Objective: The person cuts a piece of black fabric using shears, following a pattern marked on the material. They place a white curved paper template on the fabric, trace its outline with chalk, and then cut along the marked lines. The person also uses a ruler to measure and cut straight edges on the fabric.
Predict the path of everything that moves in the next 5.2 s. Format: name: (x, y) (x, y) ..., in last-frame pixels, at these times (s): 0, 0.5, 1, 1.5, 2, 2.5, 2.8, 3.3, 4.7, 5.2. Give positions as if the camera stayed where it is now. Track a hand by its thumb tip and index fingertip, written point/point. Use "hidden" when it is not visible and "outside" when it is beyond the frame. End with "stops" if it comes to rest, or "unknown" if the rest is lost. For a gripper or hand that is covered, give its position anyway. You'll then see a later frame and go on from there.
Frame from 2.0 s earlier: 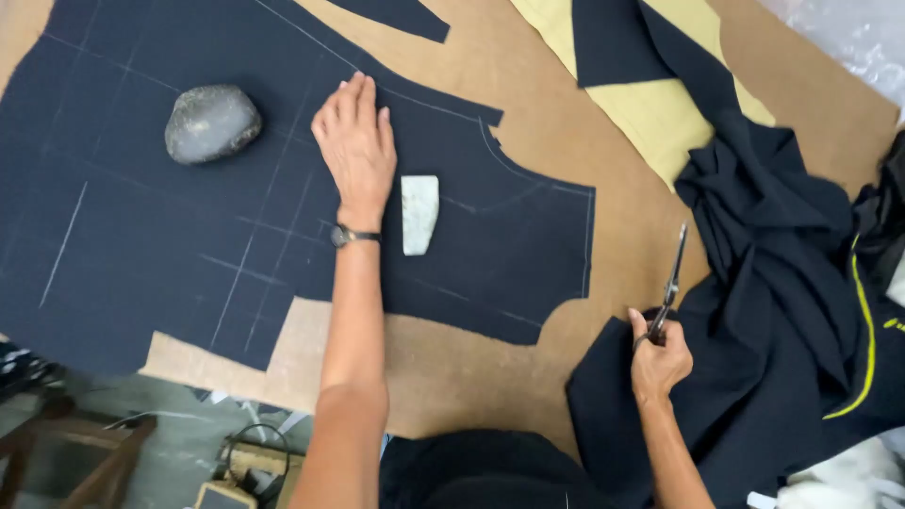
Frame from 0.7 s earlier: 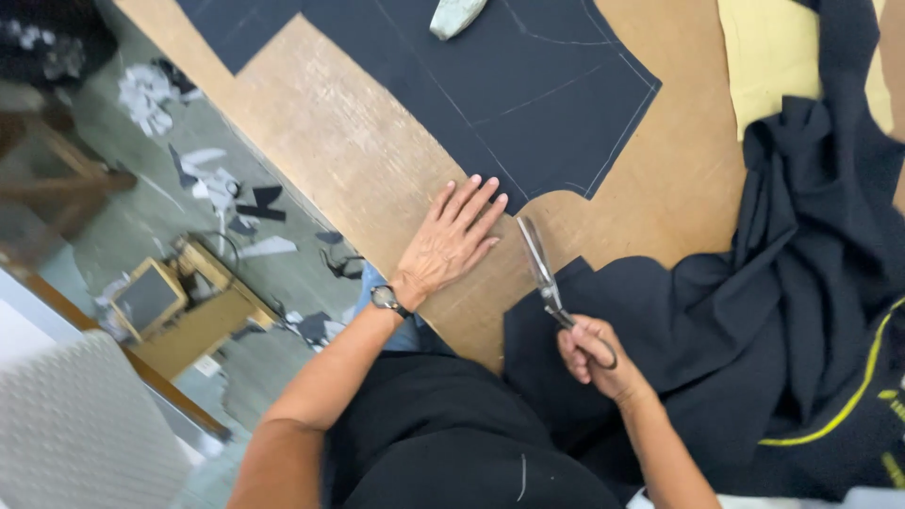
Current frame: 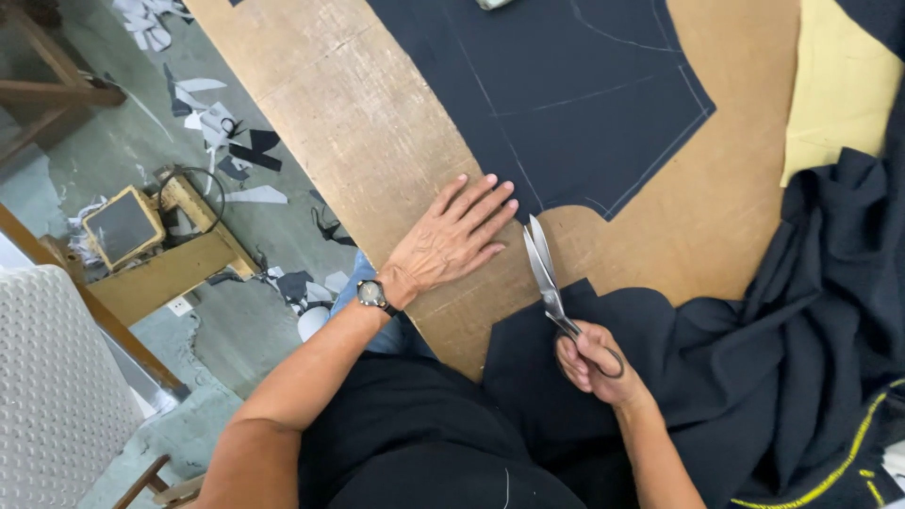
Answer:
metal tailor's shears: (553, 298) (555, 295) (562, 287) (560, 281) (562, 293) (573, 305) (559, 291) (560, 279) (556, 274) (555, 273)
right hand: (578, 331)/(572, 356) (576, 333)/(575, 353) (567, 333)/(586, 345) (564, 329)/(581, 338) (574, 334)/(590, 351) (594, 344)/(598, 361) (583, 329)/(585, 349) (563, 326)/(589, 338) (551, 321)/(591, 331) (552, 320)/(593, 331)

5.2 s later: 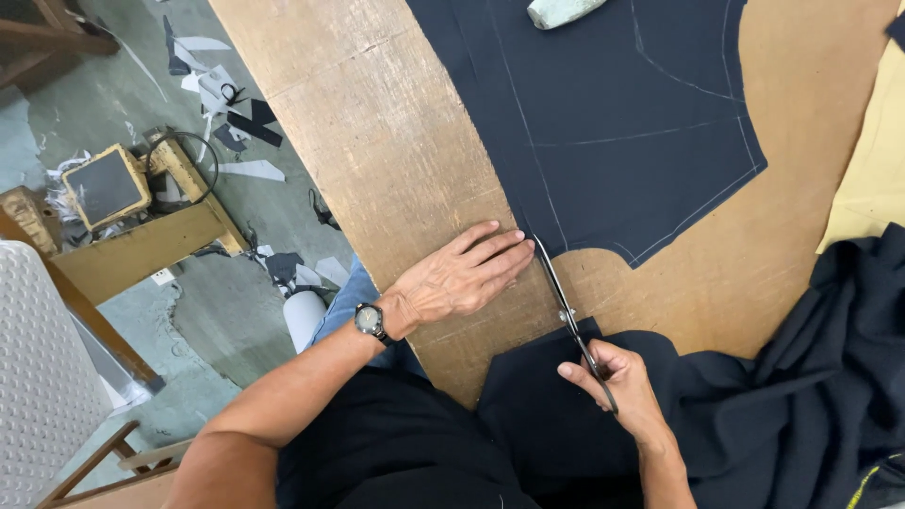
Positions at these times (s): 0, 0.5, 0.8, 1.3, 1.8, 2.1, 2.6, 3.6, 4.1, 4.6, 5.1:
metal tailor's shears: (568, 315) (564, 303) (565, 306) (558, 292) (555, 283) (554, 282) (549, 265) (539, 240) (532, 222) (526, 203) (531, 203)
left hand: (513, 270)/(534, 249) (510, 274)/(535, 252) (511, 274)/(534, 254) (508, 274)/(533, 255) (516, 270)/(520, 247) (510, 273)/(520, 251) (511, 273)/(522, 251) (502, 267)/(520, 249) stops
right hand: (560, 365)/(603, 383) (559, 354)/(598, 372) (558, 356)/(599, 373) (552, 343)/(590, 361) (549, 333)/(578, 351) (544, 334)/(580, 351) (544, 315)/(576, 334) (531, 294)/(565, 315) (524, 278)/(562, 298) (519, 256)/(555, 278) (528, 255)/(548, 275)

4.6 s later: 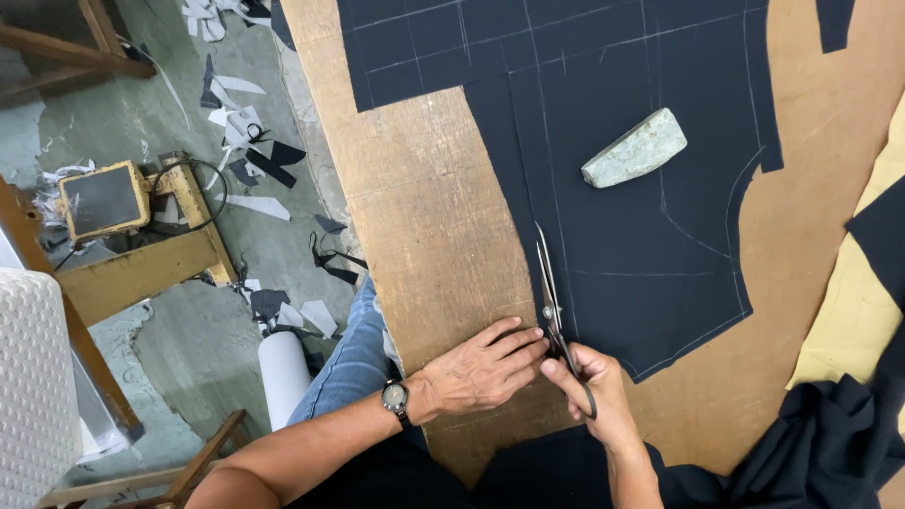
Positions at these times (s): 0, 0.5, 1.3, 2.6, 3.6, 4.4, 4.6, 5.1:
metal tailor's shears: (553, 314) (557, 314) (549, 291) (546, 261) (541, 232) (539, 213) stops
right hand: (542, 362)/(574, 388) (551, 362)/(566, 383) (542, 339)/(547, 357) (543, 308)/(557, 336) (530, 283)/(558, 305) (534, 259)/(558, 285) (532, 253)/(554, 280) (522, 262)/(553, 283)

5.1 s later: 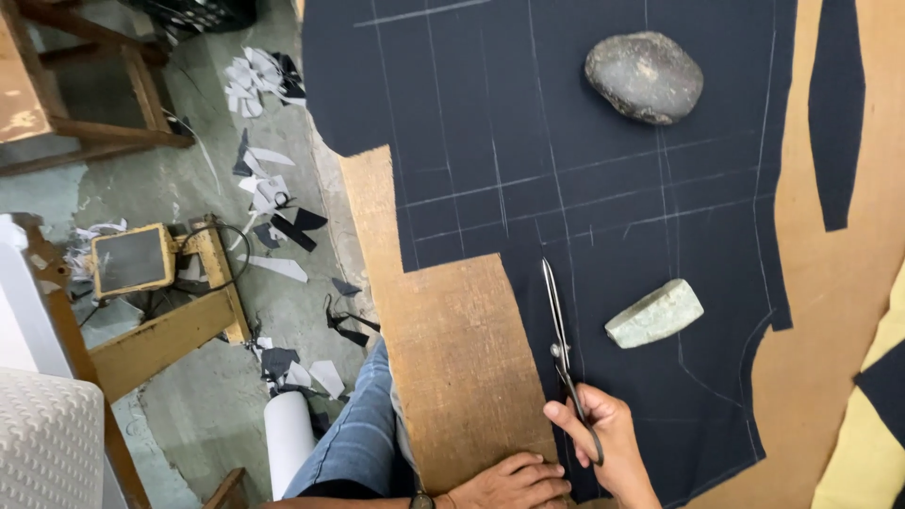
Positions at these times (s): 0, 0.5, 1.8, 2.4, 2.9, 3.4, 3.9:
metal tailor's shears: (560, 351) (562, 342) (568, 391) outside outside outside outside
left hand: (554, 506)/(570, 494) (547, 508)/(568, 504) outside/(571, 499) outside outside outside (485, 259)/(501, 252)
right hand: (546, 405)/(576, 429) (554, 392)/(585, 418) (550, 438)/(577, 466) outside outside outside outside

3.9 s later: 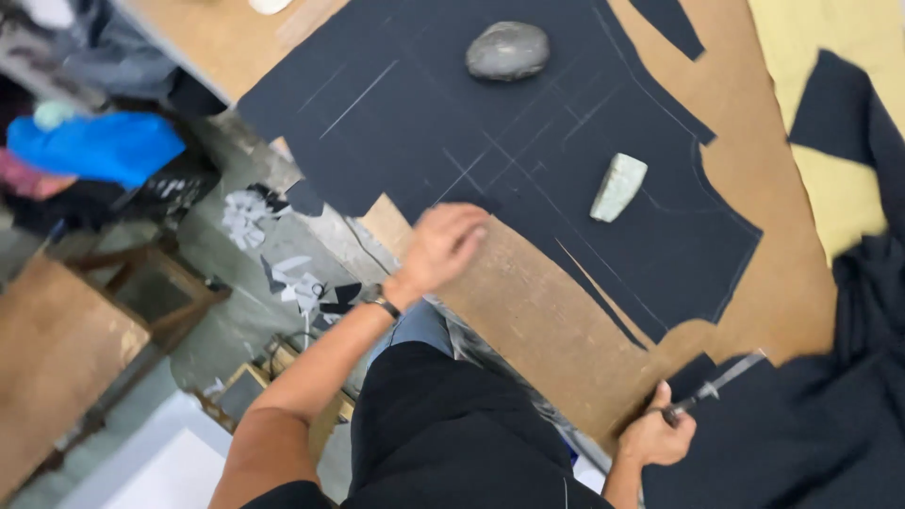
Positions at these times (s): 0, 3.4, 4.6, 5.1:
metal tailor's shears: (706, 390) (737, 373) stops
left hand: (483, 230)/(489, 221) outside (675, 226)/(711, 195) (630, 204)/(651, 165)
right hand: (669, 382)/(671, 413) (609, 355)/(622, 368) (671, 401)/(678, 396) (744, 251)/(764, 243)

